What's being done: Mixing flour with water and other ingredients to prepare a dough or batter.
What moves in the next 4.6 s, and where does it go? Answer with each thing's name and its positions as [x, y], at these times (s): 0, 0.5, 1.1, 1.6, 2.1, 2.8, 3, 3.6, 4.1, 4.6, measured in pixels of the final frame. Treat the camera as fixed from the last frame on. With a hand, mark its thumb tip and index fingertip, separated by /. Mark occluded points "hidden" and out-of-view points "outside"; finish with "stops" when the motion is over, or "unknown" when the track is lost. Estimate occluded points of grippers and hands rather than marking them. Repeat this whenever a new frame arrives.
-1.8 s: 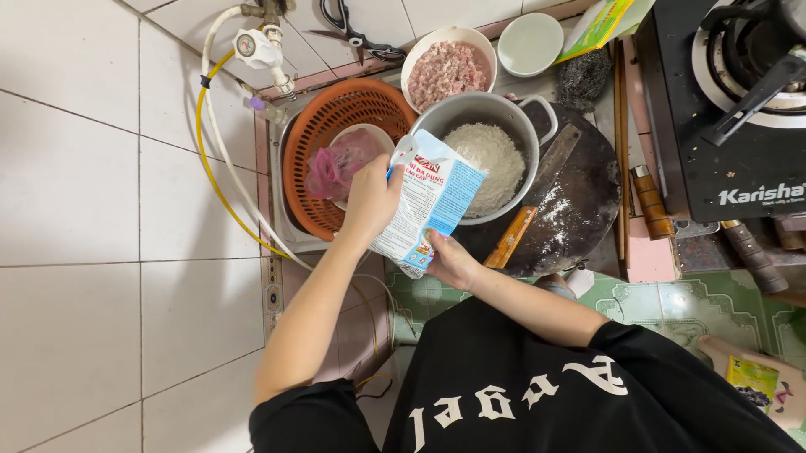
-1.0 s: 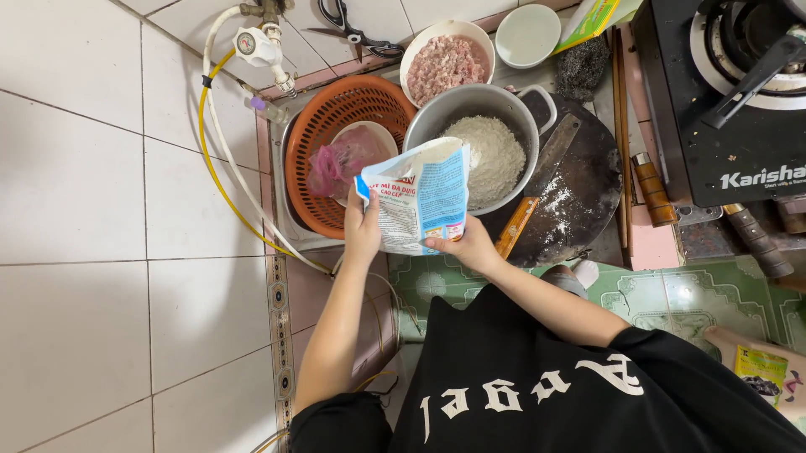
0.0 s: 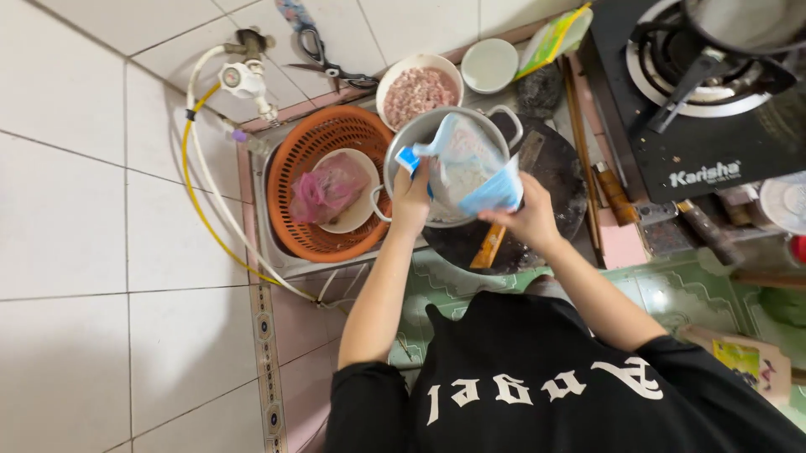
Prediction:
blue and white flour bag: [466, 170] [606, 75] [588, 81] [580, 77] [578, 73] [398, 108] stops
steel electric kettle with black handle: hidden hidden hidden hidden hidden outside outside outside outside [201, 391]
left hand: [423, 161]/[433, 155] [584, 29]/[592, 11] [558, 49]/[566, 39] [463, 83]/[460, 71] [418, 127]/[408, 107] [424, 354]/[373, 341] outside outside outside outside
right hand: [480, 218]/[498, 181] [588, 129]/[616, 105] [578, 123]/[591, 111] [569, 116]/[583, 102] [578, 117]/[606, 94] [457, 293]/[443, 281] [441, 413]/[411, 388] [441, 449]/[425, 444] [427, 387]/[419, 382] [375, 290]/[370, 283]

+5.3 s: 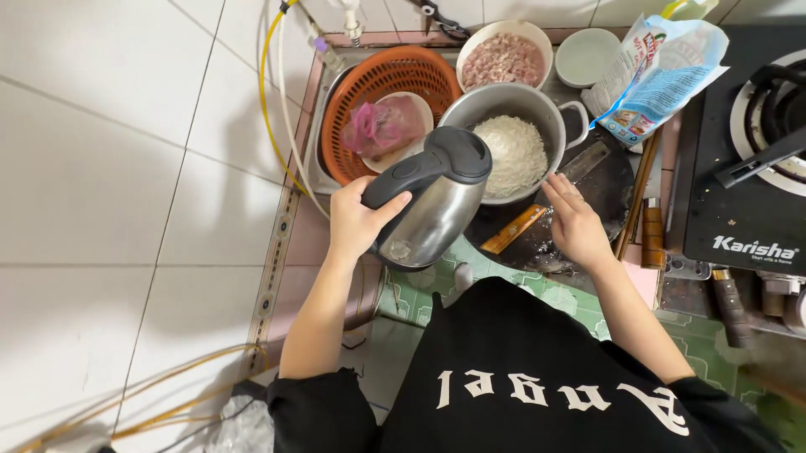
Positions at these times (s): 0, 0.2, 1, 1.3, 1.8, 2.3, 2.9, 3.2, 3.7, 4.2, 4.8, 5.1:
steel electric kettle with black handle: [432, 199] [431, 198] [424, 185] [422, 183] [420, 183] [421, 185] [424, 184] [423, 227] outside outside outside outside
left hand: [407, 197]/[390, 186] [408, 185]/[393, 174] [423, 155]/[405, 147] [424, 151]/[405, 146] [426, 151]/[406, 146] [430, 152]/[410, 148] [405, 181]/[389, 168] [391, 292]/[373, 278] outside outside outside outside
right hand: [560, 212]/[545, 183] [558, 213]/[542, 184] [555, 212]/[543, 185] [555, 211]/[543, 184] [554, 211]/[543, 184] [554, 210]/[543, 184] [551, 204]/[538, 178] [549, 220]/[543, 196] [529, 249]/[528, 236] [483, 330]/[474, 320] [478, 341]/[475, 335] [515, 344]/[510, 332]

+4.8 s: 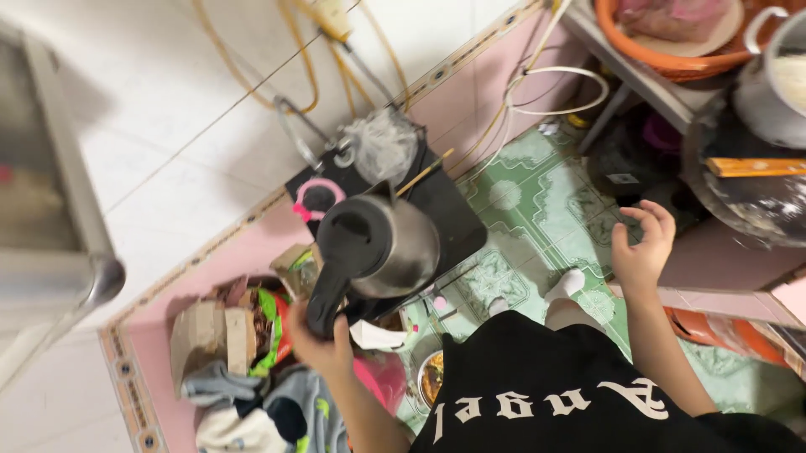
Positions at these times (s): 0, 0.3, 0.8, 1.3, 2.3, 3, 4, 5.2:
steel electric kettle with black handle: [378, 245] [381, 264] hidden hidden hidden hidden hidden hidden
left hand: [341, 318]/[299, 306] [403, 346]/[403, 332] [690, 338]/[731, 279] outside outside outside outside outside
right hand: [619, 224]/[623, 216] [663, 244]/[670, 231] outside outside outside outside outside outside

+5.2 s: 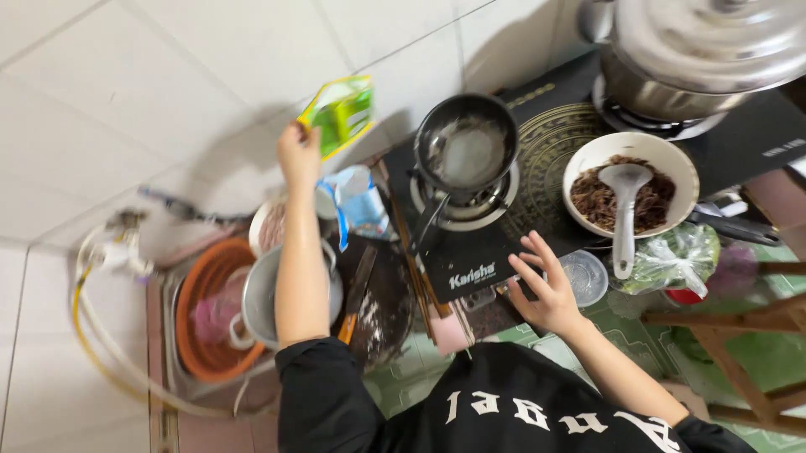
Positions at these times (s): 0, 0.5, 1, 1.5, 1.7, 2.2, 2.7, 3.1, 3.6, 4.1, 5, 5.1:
green jelly powder packet with yellow edges: [339, 116] [339, 155] stops
left hand: [316, 130]/[309, 131] [328, 154]/[312, 151] [698, 138]/[699, 109] outside outside outside outside outside outside [706, 321]/[698, 311] [389, 429]/[379, 405] [358, 448]/[341, 413]
right hand: [512, 277]/[511, 258] [519, 287]/[522, 267] [709, 348]/[729, 335] outside outside outside outside outside outside [805, 339]/[760, 298] [399, 393]/[388, 361] [377, 396]/[372, 370]

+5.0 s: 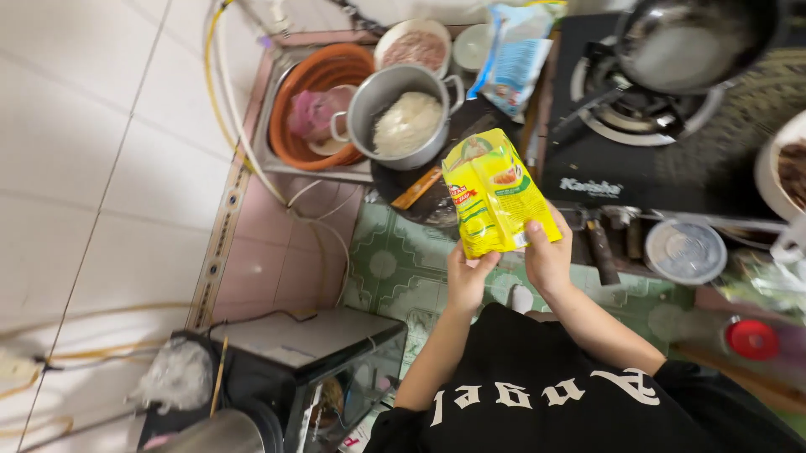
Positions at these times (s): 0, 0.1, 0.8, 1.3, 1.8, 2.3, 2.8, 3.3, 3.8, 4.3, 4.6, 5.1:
yellow Meizan packet: [496, 195] [472, 186] [298, 99] [292, 64] [296, 48] [304, 48] [310, 54] [306, 40] [313, 58] [325, 92] [402, 72] outside
left hand: [497, 254]/[490, 237] [473, 249]/[464, 222] [298, 123]/[288, 113] [315, 89]/[314, 80] [328, 72]/[323, 64] [328, 66]/[327, 69] [330, 69]/[332, 72] [334, 58]/[328, 69] [335, 71]/[331, 75] [312, 130]/[332, 124] [388, 143]/[422, 127] [734, 260]/[801, 215]
right hand: [534, 223]/[530, 199] [504, 222]/[506, 203] [419, 173]/[418, 163] [412, 142]/[409, 136] [415, 134]/[413, 131] [419, 130]/[416, 126] [422, 129]/[419, 125] [424, 125]/[421, 123] [422, 124]/[420, 121] [387, 137]/[392, 127] [398, 150]/[418, 123] [705, 307]/[726, 300]

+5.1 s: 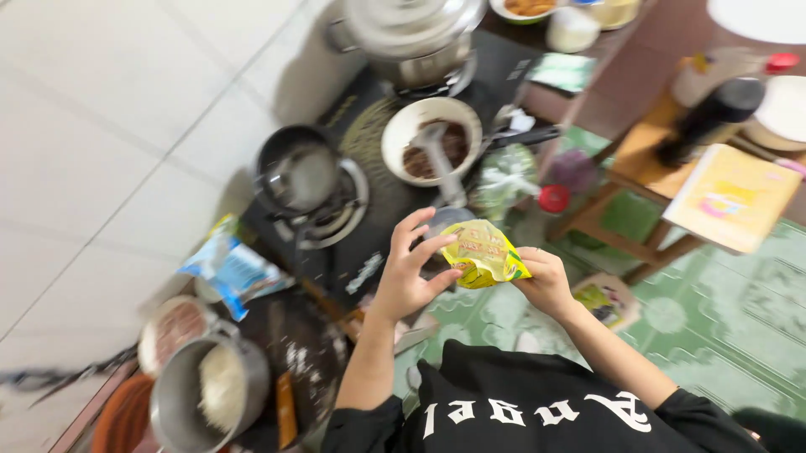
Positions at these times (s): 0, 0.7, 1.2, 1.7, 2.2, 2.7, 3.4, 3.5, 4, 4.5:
yellow Meizan packet: [482, 253] [689, 56] [536, 49] hidden hidden hidden hidden hidden hidden hidden
left hand: [460, 273]/[445, 232] [695, 34]/[680, 35] [555, 71]/[535, 60] [465, 190]/[451, 187] [303, 431]/[267, 446] [162, 406]/[166, 394] [205, 358]/[214, 346] [195, 365]/[208, 350] [187, 346]/[194, 338] [218, 367]/[219, 355]
right hand: [506, 275]/[505, 263] [653, 195]/[670, 179] [587, 144]/[584, 132] [499, 205]/[487, 202] [373, 346]/[359, 345] [239, 345]/[236, 313] [203, 339]/[201, 308] [203, 341]/[201, 310] [201, 346]/[200, 318] [202, 346]/[202, 319]

